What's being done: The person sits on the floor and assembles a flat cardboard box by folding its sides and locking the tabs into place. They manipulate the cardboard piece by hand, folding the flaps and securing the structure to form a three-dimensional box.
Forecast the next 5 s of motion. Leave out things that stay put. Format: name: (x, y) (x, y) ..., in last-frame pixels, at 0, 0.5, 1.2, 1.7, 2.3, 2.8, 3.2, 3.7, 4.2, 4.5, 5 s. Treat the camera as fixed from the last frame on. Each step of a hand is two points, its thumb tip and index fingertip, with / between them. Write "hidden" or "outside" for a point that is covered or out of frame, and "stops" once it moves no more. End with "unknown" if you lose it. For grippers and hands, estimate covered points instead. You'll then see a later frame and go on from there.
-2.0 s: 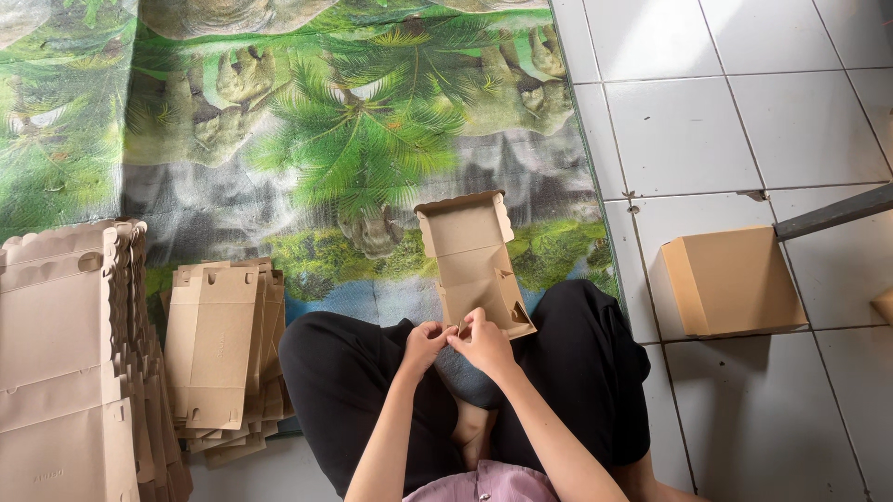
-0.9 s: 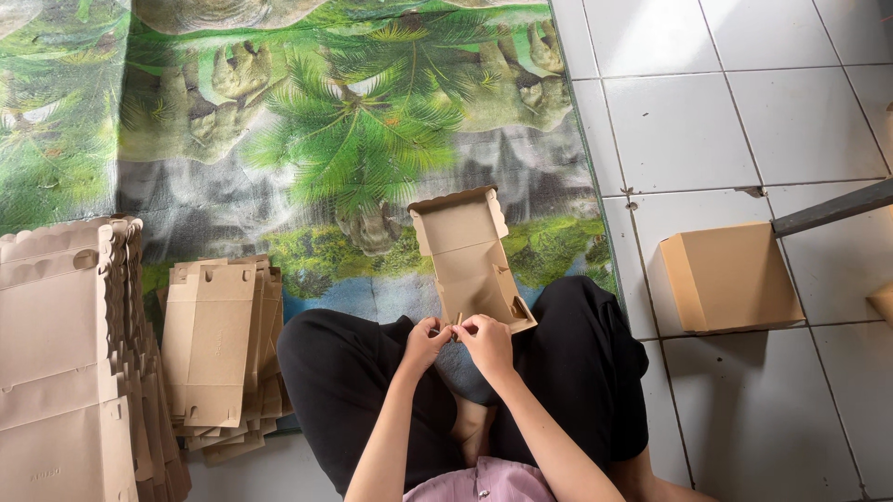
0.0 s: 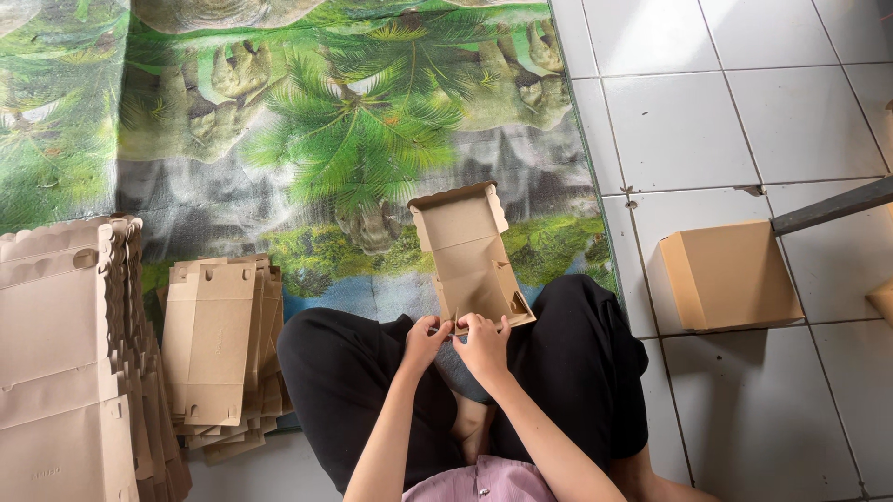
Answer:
brown cardboard box with scalloped lid: (472, 261) (470, 260) (472, 257) (470, 257) (462, 251) (461, 258) (471, 260) (472, 265) (470, 270) (463, 270) (457, 271)
left hand: (447, 322)/(446, 326) (452, 325)/(449, 326) (448, 319)/(445, 325) (447, 318)/(445, 321) (463, 283)/(460, 290) (471, 307)/(462, 311) (474, 304)/(465, 310) (462, 305)/(456, 310) (455, 329)/(447, 321) (443, 324)/(440, 324) (451, 333)/(440, 327)
right hand: (454, 338)/(460, 328) (456, 328)/(452, 322) (460, 322)/(454, 316) (465, 317)/(461, 313) (506, 285)/(506, 283) (481, 304)/(483, 307) (483, 305)/(485, 309) (471, 309)/(465, 307) (455, 326)/(453, 316) (445, 327)/(442, 315) (447, 327)/(443, 317)

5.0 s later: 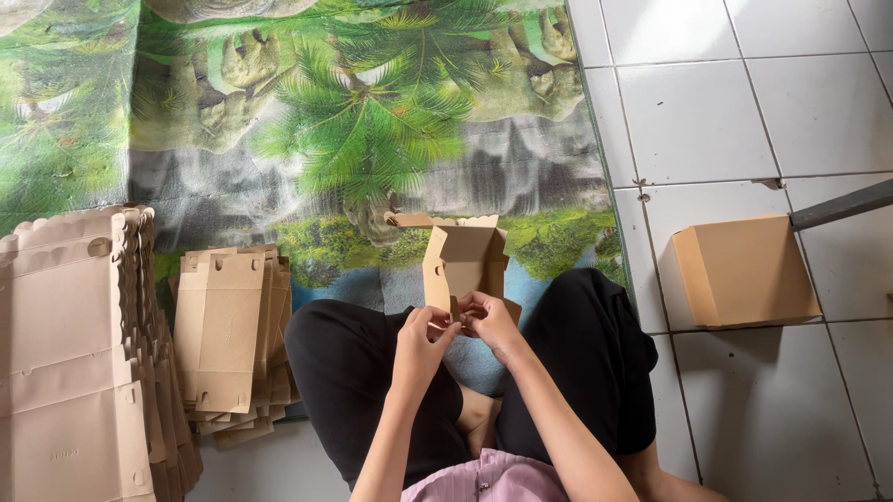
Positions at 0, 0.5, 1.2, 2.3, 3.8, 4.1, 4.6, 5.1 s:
brown cardboard box with scalloped lid: (465, 264) (483, 256) (492, 254) (453, 258) (457, 252) (456, 255) (452, 251) (444, 246)
left hand: (458, 325)/(447, 320) (457, 318)/(446, 309) (450, 320)/(451, 317) (393, 303)/(393, 304) (469, 346)/(460, 332) (461, 343)/(455, 340) (461, 340)/(453, 339) (461, 329)/(459, 326)
right hand: (454, 319)/(450, 309) (457, 309)/(449, 294) (457, 306)/(460, 306) (536, 275)/(541, 257) (480, 309)/(486, 302) (465, 316)/(477, 308) (483, 312)/(489, 304) (496, 295)/(502, 292)

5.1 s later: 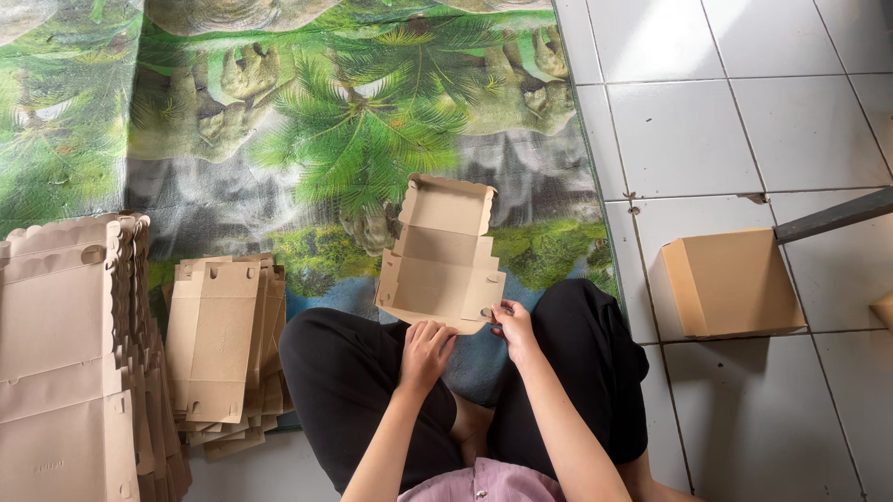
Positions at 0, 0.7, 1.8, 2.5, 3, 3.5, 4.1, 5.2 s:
right hand: (492, 304)/(498, 302) (455, 329)/(471, 320) (452, 331)/(466, 327) (452, 323)/(473, 324) (452, 332)/(473, 329) stops

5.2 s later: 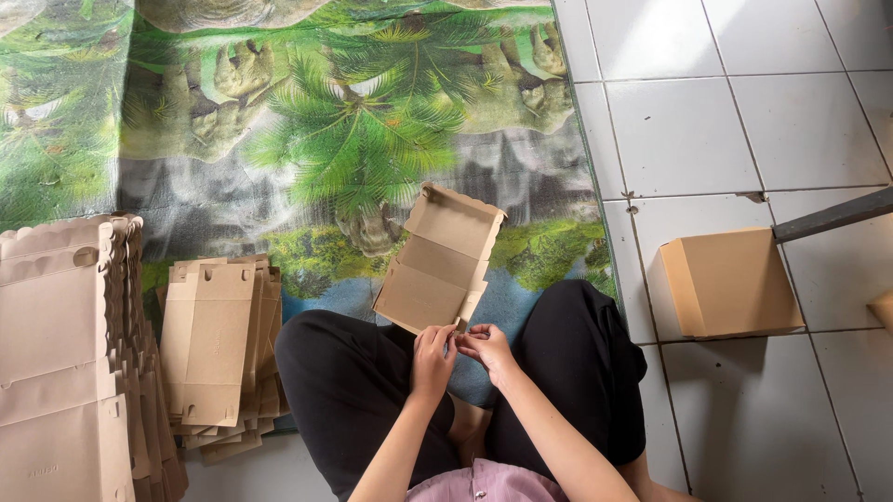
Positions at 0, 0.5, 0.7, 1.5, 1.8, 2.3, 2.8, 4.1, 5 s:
brown cardboard box with scalloped lid: (438, 261) (437, 261) (437, 259) (435, 257) (436, 257) (437, 259) (441, 257) (457, 266) (455, 269)
left hand: (451, 340)/(455, 328) (450, 340)/(455, 329) (454, 338)/(459, 325) (458, 333)/(457, 325) (457, 332)/(457, 325) (462, 328)/(459, 327) (471, 327)/(474, 320) (397, 286)/(395, 288) (421, 301)/(422, 295)
right hand: (454, 334)/(471, 330) (451, 333)/(469, 328) (456, 327)/(473, 326) (476, 314)/(473, 315) (477, 315)/(474, 314) (487, 311)/(483, 309) (499, 310)/(496, 304) (472, 322)/(462, 316) (456, 334)/(448, 329)

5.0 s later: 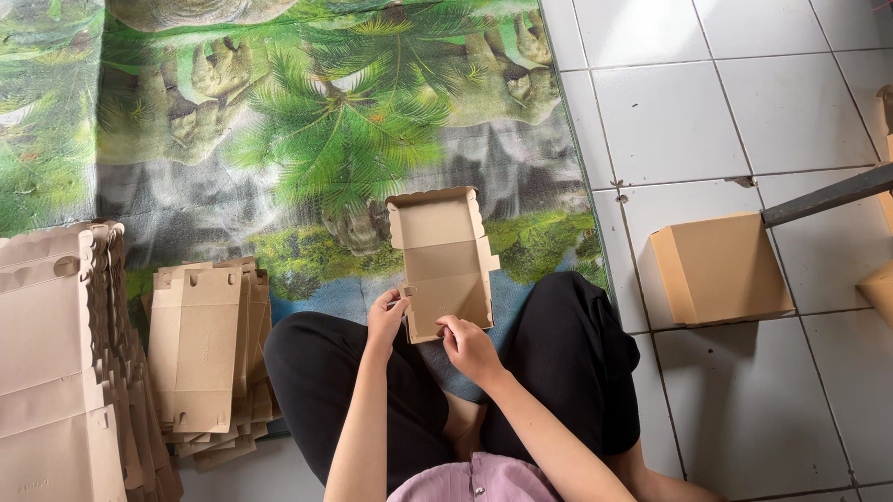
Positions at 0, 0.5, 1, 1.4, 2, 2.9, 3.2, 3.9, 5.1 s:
brown cardboard box with scalloped lid: (442, 265) (458, 274) (461, 283) (456, 287) stops
left hand: (410, 299)/(411, 292) (421, 304)/(419, 306) stops
right hand: (445, 331)/(437, 326) (439, 287)/(437, 284) (431, 260)/(428, 253) (426, 296)/(426, 283) (424, 304)/(425, 291) (424, 305)/(424, 296) (423, 310)/(423, 301) (423, 310)/(422, 304) (422, 309)/(425, 311)

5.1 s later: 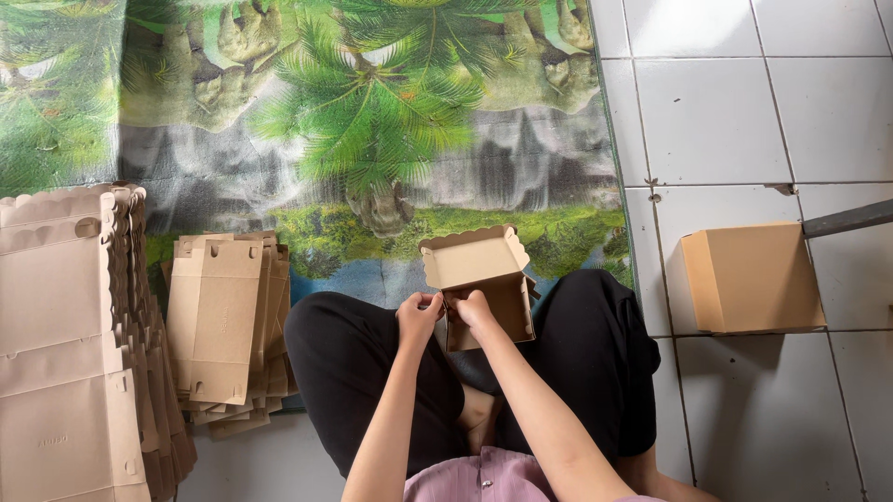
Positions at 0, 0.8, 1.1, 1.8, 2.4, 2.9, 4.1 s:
brown cardboard box with scalloped lid: (483, 286) (484, 282) (481, 282) (479, 286) (483, 252) (476, 252) (461, 273)
left hand: (440, 296)/(439, 300) (425, 287)/(439, 292) (426, 288)/(437, 292) (424, 290)/(433, 289) (432, 296)/(440, 295) (484, 300)/(496, 289) (492, 330)/(490, 331)
right hand: (444, 299)/(446, 300) (446, 295)/(450, 300) (455, 286)/(458, 292) (525, 282)/(527, 271) (529, 275)/(531, 278) (515, 275)/(516, 279) (507, 282)/(512, 281)

